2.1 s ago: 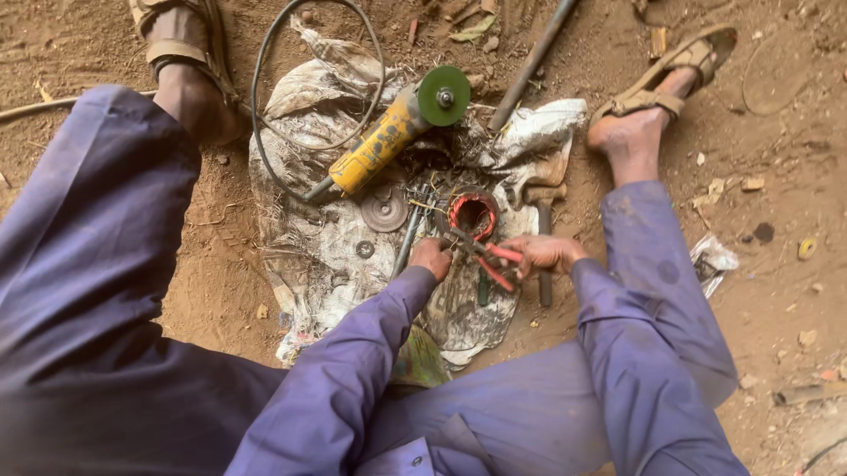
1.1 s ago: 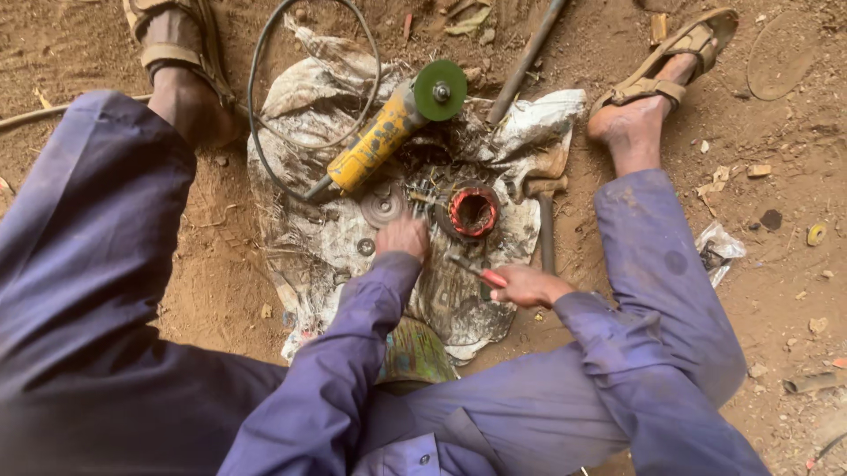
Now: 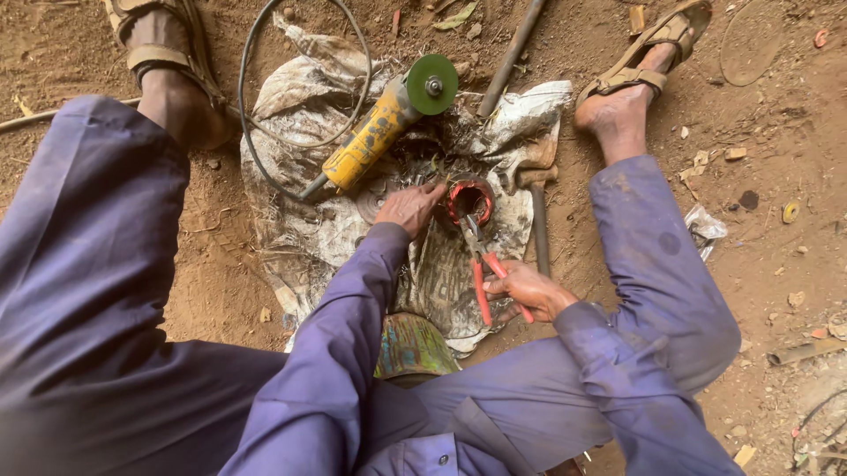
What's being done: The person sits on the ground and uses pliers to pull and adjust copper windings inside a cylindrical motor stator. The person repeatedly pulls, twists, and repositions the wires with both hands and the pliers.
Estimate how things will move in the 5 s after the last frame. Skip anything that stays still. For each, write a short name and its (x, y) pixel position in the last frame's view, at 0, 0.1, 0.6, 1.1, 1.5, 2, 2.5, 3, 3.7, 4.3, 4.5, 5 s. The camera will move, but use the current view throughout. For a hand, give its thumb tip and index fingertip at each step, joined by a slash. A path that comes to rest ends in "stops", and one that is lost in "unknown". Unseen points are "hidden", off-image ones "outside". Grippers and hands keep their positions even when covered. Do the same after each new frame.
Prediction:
red-handled pliers: (482, 262) (480, 260) (476, 256) (471, 258) (454, 236) (450, 235) (441, 278) (454, 273) (472, 250) stops
left hand: (418, 190)/(447, 176) (422, 196)/(441, 186) (438, 209)/(433, 212) (428, 209)/(428, 210) (425, 209)/(422, 206) (424, 206)/(418, 202) (415, 213)/(402, 208) (445, 189)/(439, 187) (442, 194)/(436, 190) (428, 194)/(438, 193) (428, 203)/(441, 201) (445, 199)/(435, 203)
right hand: (486, 284)/(479, 274) (484, 283)/(477, 275) (480, 284)/(474, 266) (475, 286)/(469, 268) (458, 257)/(455, 251) (447, 244)/(442, 249) (439, 288)/(440, 293) (454, 285)/(455, 286) (473, 268)/(467, 264) stops

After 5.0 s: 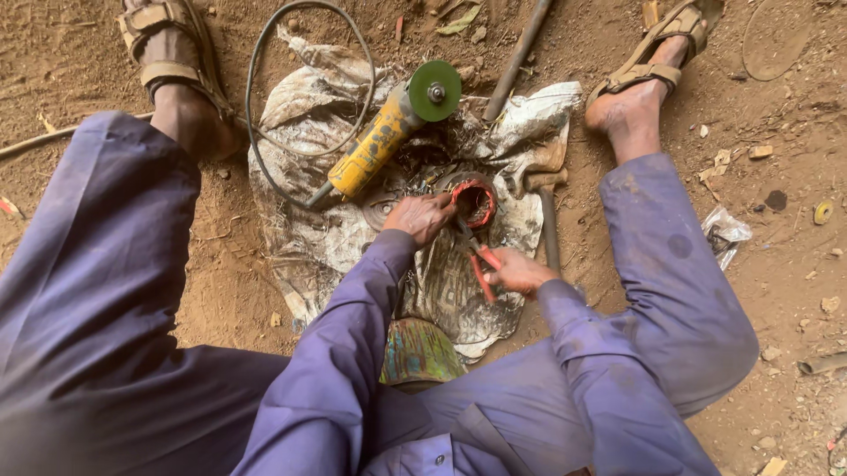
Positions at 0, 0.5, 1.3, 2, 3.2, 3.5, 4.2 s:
red-handled pliers: (478, 253) (462, 254) (460, 250) (461, 259) (458, 253) stops
left hand: (453, 204)/(443, 207) (439, 210)/(449, 208) (433, 205)/(429, 197) (425, 192)/(417, 184) (443, 209)/(434, 202) (440, 211)/(434, 206) (433, 210)/(433, 205)
right hand: (483, 278)/(481, 265) (462, 268)/(464, 265) (455, 266)/(459, 246) (447, 261)/(447, 266) (463, 283)/(461, 267) (459, 279)/(461, 262) (440, 258)/(445, 266)

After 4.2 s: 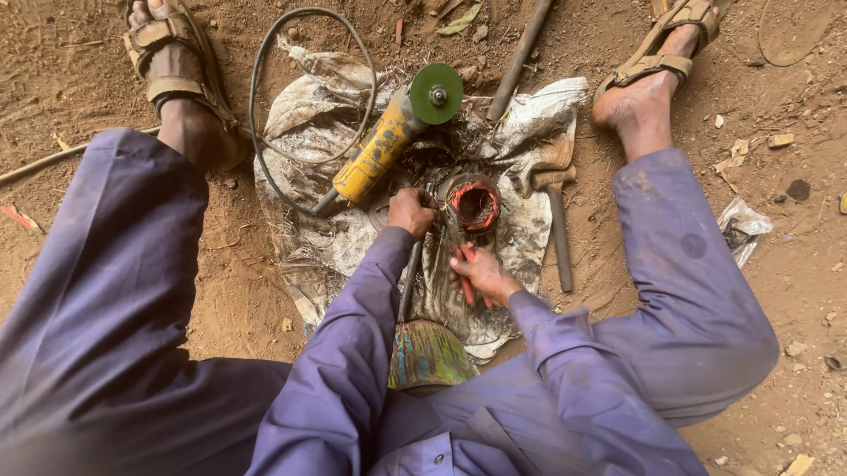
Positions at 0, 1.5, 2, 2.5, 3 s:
red-handled pliers: (463, 254) (478, 257) (449, 236) (440, 232) (437, 276)
left hand: (439, 211)/(439, 207) (448, 184)/(439, 181) (451, 181)/(441, 176) (451, 183)/(440, 181) (452, 159)/(451, 153)
right hand: (448, 260)/(453, 267) (483, 292)/(472, 273) (447, 267)/(447, 248) (428, 239)/(421, 233) (431, 287)/(429, 285)

